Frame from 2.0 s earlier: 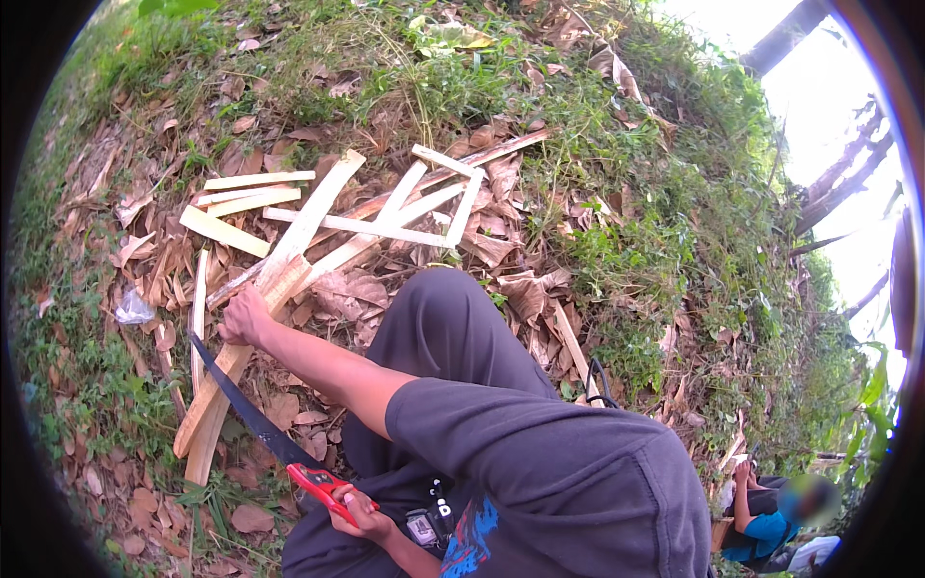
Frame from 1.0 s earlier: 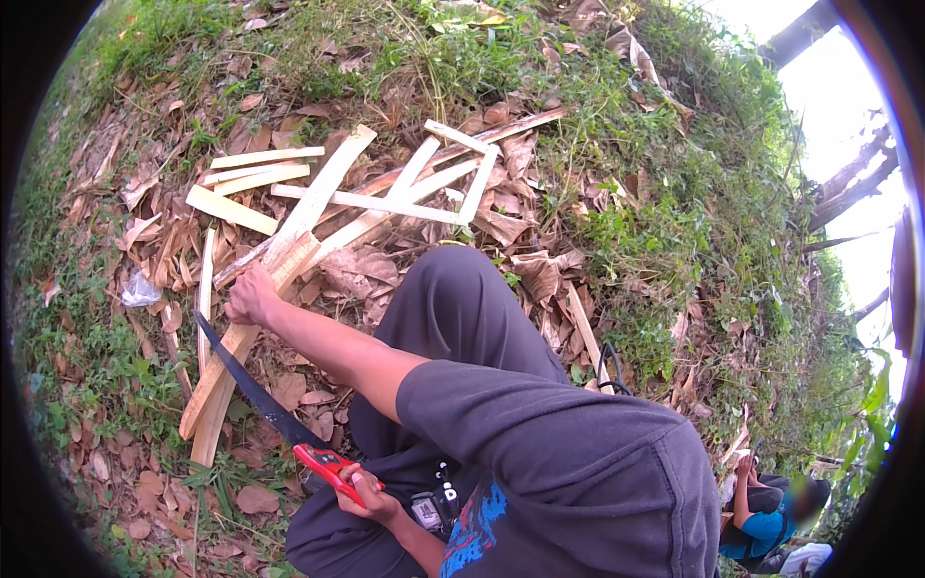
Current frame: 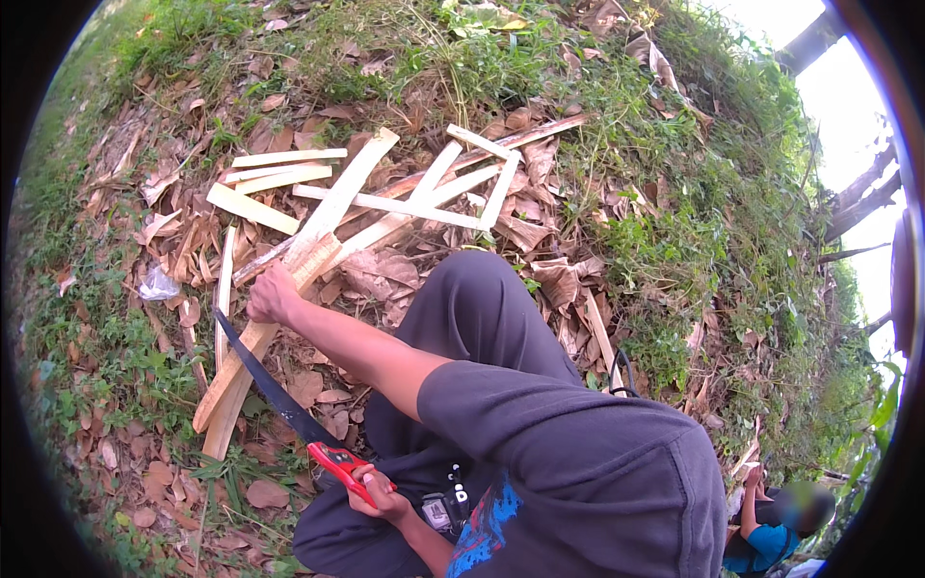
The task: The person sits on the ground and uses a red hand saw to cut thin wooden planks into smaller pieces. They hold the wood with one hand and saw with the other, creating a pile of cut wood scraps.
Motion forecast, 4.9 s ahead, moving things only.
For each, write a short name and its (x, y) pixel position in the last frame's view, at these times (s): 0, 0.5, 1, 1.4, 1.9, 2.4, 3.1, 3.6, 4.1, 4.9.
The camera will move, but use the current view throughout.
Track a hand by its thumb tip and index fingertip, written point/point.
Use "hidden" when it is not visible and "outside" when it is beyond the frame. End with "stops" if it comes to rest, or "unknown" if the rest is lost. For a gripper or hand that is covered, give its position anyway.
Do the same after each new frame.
red-handled hand saw: (305, 425) (302, 427) (304, 442) (303, 453) (315, 448) (319, 446) (317, 455) (245, 492) (212, 492) (269, 405)
thin pale wooden plank: (260, 327) (258, 331) (257, 327) (271, 337) (275, 341) (276, 341) (266, 362) (267, 357) (264, 353) (267, 336)
long pale wooden plank: (283, 277) (283, 277) (283, 277) (300, 304) (301, 316) (293, 329) stops
left hand: (365, 476)/(370, 468) (362, 479)/(365, 474) (355, 487)/(359, 481) (353, 507)/(362, 500) (374, 500)/(379, 493) (382, 504)/(388, 496) (378, 510)/(383, 498) (262, 545)/(263, 515) (282, 572)/(284, 539) (323, 467)/(325, 453)
right hand: (254, 303)/(273, 307) (253, 304)/(273, 307) (291, 320)/(263, 289) (304, 303)/(284, 296) (273, 320)/(277, 295) (257, 317)/(280, 308) (256, 327)/(269, 320) (262, 331)/(273, 325) (247, 321)/(274, 323) (256, 316)/(277, 313)

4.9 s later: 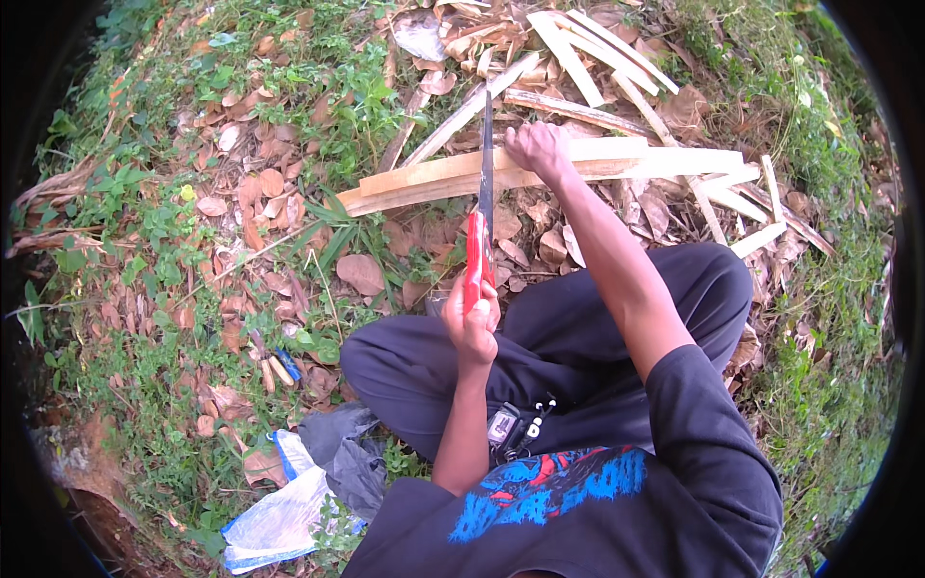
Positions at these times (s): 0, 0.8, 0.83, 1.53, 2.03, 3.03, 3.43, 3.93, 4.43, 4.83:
red-handled hand saw: (483, 210) (482, 220) (481, 220) (480, 215) (490, 239) (488, 219) (487, 231) (480, 207) (489, 219) (486, 212)
left hand: (478, 300)/(489, 291) (475, 310)/(488, 302) (475, 310)/(488, 302) (485, 304)/(494, 296) (499, 329)/(506, 316) (489, 313)/(497, 308) (488, 329)/(495, 325) (476, 305)/(487, 291) (481, 290)/(504, 296) (468, 288)/(489, 309)

